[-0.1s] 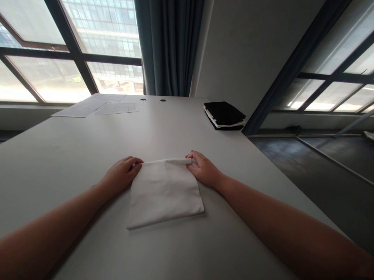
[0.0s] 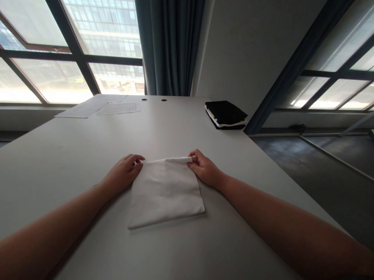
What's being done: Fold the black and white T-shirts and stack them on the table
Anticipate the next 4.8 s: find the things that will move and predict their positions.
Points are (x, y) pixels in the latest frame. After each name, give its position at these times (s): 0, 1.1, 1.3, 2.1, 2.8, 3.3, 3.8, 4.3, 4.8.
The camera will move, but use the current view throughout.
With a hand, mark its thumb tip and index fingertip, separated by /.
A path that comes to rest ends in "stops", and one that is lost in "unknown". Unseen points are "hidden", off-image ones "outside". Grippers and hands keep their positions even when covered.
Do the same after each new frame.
plain white T-shirt: (167, 191) (167, 184) (163, 183) (180, 157) (199, 117) (212, 113) (221, 110) (229, 108) (229, 108)
left hand: (141, 162)/(144, 160) (157, 169)/(154, 157) (154, 165)/(154, 156) (140, 159)/(141, 150) (140, 159)/(141, 150) (140, 159)/(141, 150) (140, 158)/(141, 150) (140, 158)/(140, 150) (167, 178)/(173, 163)
right hand: (188, 164)/(188, 160) (184, 170)/(175, 161) (181, 176)/(173, 165) (194, 157)/(195, 142) (194, 105)/(192, 99) unknown

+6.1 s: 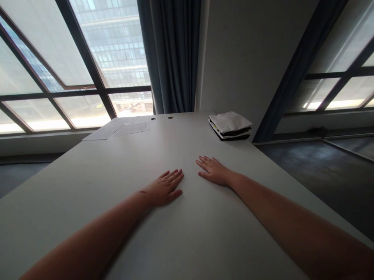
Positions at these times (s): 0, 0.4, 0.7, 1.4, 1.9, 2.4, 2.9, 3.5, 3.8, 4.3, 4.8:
left hand: (182, 192)/(185, 175) (179, 192)/(185, 177) (179, 185)/(183, 173) (172, 177)/(173, 167) (151, 166)/(150, 159) (152, 167)/(152, 159) stops
right hand: (199, 173)/(196, 161) (199, 173)/(196, 161) (198, 173)/(196, 161) (197, 175)/(194, 164) (197, 177)/(192, 165) (199, 172)/(195, 163) (201, 168)/(197, 160) (201, 169)/(197, 161) (208, 155)/(210, 150) (220, 139)/(230, 140) (221, 141)/(223, 141)

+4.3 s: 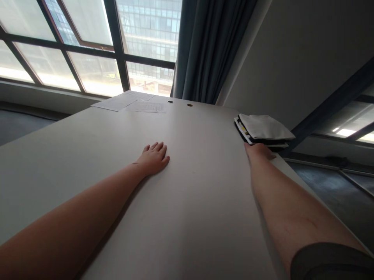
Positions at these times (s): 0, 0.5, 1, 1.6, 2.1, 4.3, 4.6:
plain white T-shirt: (265, 127) (265, 127) (250, 134) (222, 142) (178, 135) (165, 140) (178, 152)
black T-shirt with gray print: (269, 142) (269, 142) (248, 151) (223, 161) (217, 143) stops
black T-shirt with pink print: hidden hidden (252, 162) (230, 174) stops
left hand: (168, 157)/(167, 147) (168, 156)/(168, 148) (165, 145)/(166, 143) (192, 152)/(194, 148) (145, 128)/(149, 125) (155, 111)/(154, 111) (178, 144)/(171, 129)
right hand: (246, 144)/(257, 149) (248, 147)/(248, 147) (226, 156)/(223, 158) (189, 170)/(190, 174) (195, 164)/(193, 151) (190, 169)/(188, 151) (190, 170)/(188, 149)

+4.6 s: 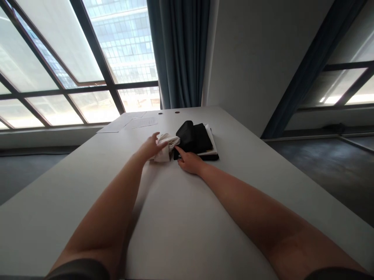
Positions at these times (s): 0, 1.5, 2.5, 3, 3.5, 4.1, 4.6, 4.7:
plain white T-shirt: (164, 148) (110, 146) (94, 147) stops
black T-shirt with gray print: (194, 137) (188, 138) (189, 174) (182, 170) (149, 153) (120, 137) (116, 138) (116, 138)
black T-shirt with white and yellow print: hidden hidden hidden (199, 135) (199, 135) (196, 138) (241, 124) hidden
left hand: (165, 144)/(159, 135) (134, 140)/(132, 142) (165, 135)/(163, 136) (174, 168)/(174, 166) unknown
right hand: (179, 161)/(175, 146) (191, 145)/(189, 138) (203, 130)/(201, 129) (198, 156)/(194, 157) (198, 137)/(198, 132) (202, 136)/(201, 137) (200, 115)/(201, 120) (216, 107)/(213, 113)

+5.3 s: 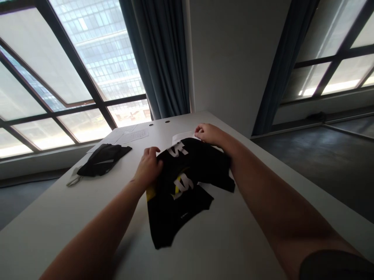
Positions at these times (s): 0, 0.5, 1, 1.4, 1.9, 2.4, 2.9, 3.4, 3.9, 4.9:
black T-shirt with white and yellow print: (182, 180) (178, 193) (142, 190) (137, 168) (161, 181) (125, 162) (107, 153) stops
white collared T-shirt: (182, 138) (182, 138) (182, 138) (182, 138) (182, 138) (182, 138) (178, 150) (172, 158) (187, 184) (173, 182)
left hand: (164, 161)/(164, 155) (175, 172)/(171, 173) unknown
right hand: (194, 136)/(194, 136) (191, 164)/(185, 164) (169, 143)/(168, 144) (169, 153)/(168, 145) (169, 141)/(170, 141) (179, 139)/(174, 137) (191, 153)/(193, 156) (177, 123)/(178, 130) (193, 136)/(195, 139) (184, 176)/(184, 176)

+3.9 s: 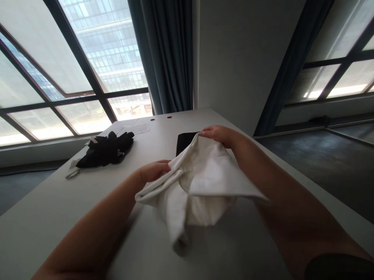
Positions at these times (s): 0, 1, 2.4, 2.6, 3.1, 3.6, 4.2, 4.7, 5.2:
white collared T-shirt: (196, 183) (177, 180) (180, 176) (174, 163) (146, 132) (103, 148) stops
black T-shirt with pink print: (185, 142) (185, 142) (185, 142) (185, 142) (185, 142) (185, 142) (192, 160) (194, 205) (191, 199)
left hand: (174, 168)/(177, 169) (133, 151)/(133, 150) (170, 156)/(171, 157) (167, 148)/(163, 142) (142, 126)/(139, 124) (121, 155)/(113, 150) (173, 174)/(166, 158) (170, 176)/(172, 171) (183, 207)/(185, 204)
right hand: (199, 133)/(200, 136) (186, 174)/(186, 173) (180, 166)/(178, 161) (180, 140)/(180, 145) (168, 148)/(156, 127) (194, 167)/(188, 151) (175, 150)/(174, 155) (188, 156)/(186, 155) (186, 174)/(183, 174)

